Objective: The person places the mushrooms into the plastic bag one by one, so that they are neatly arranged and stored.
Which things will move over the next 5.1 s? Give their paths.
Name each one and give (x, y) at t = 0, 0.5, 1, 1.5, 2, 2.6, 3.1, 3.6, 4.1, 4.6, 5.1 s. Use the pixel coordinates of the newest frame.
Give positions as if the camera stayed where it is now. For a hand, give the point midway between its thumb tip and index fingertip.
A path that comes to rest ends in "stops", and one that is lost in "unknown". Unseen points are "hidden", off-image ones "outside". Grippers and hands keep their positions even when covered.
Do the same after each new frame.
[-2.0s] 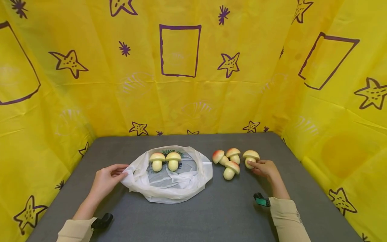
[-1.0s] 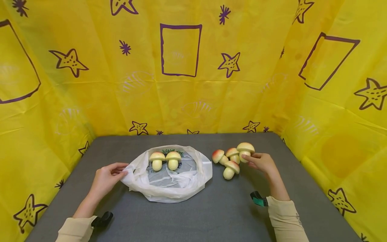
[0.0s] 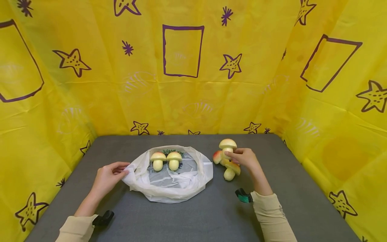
cream toy mushroom with a reddish cap: (227, 148) (217, 147) (206, 146) (196, 147) (188, 151) (189, 156) (190, 158) stops
right hand: (227, 153) (217, 152) (205, 152) (194, 154) (187, 157) (187, 163) (188, 165) (189, 166) (191, 163) (199, 159) (209, 159)

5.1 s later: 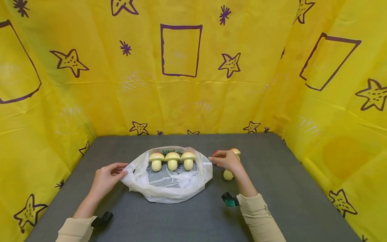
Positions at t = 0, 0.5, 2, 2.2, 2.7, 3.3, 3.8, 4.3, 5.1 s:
cream toy mushroom with a reddish cap: (229, 173) (229, 173) (234, 168) (234, 169) (235, 168) (235, 168) (234, 170) (234, 168) (228, 162)
right hand: (209, 158) (219, 162) (237, 177) (237, 177) (234, 175) (234, 176) (234, 177) (234, 176) (228, 170)

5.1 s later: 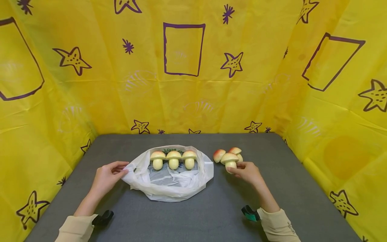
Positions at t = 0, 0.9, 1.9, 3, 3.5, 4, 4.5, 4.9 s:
cream toy mushroom with a reddish cap: (230, 161) (217, 156) (193, 158) (169, 164) (161, 168) (158, 174) stops
right hand: (229, 170) (215, 165) (191, 165) (165, 174) (161, 179) (157, 184) stops

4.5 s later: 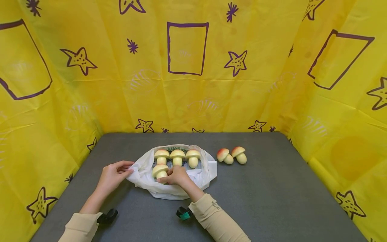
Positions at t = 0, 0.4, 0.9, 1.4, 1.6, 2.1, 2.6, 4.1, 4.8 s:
right hand: (160, 183) (159, 184) (158, 185) (160, 184) (162, 183) (175, 173) (195, 158) (234, 149) (244, 151)

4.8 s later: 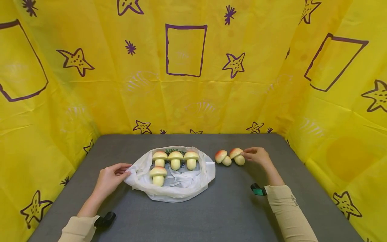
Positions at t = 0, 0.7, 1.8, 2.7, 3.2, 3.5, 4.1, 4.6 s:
cream toy mushroom with a reddish cap: (238, 157) (237, 156) (237, 156) (239, 156) (239, 155) (238, 155) (230, 156) (222, 159)
right hand: (242, 153) (240, 159) (238, 160) (241, 161) (240, 160) (239, 159) (230, 162) (223, 165)

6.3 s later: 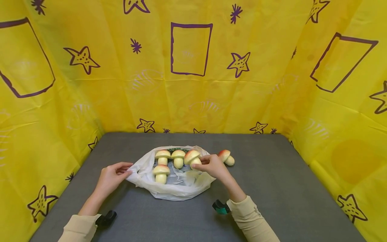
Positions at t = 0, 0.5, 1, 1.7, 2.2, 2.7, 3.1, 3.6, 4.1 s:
cream toy mushroom with a reddish cap: (193, 159) (187, 163) (183, 168) (179, 173) stops
right hand: (192, 166) (186, 170) (182, 177) (178, 182) (176, 182) (176, 182) (176, 183) (182, 178) (194, 170)

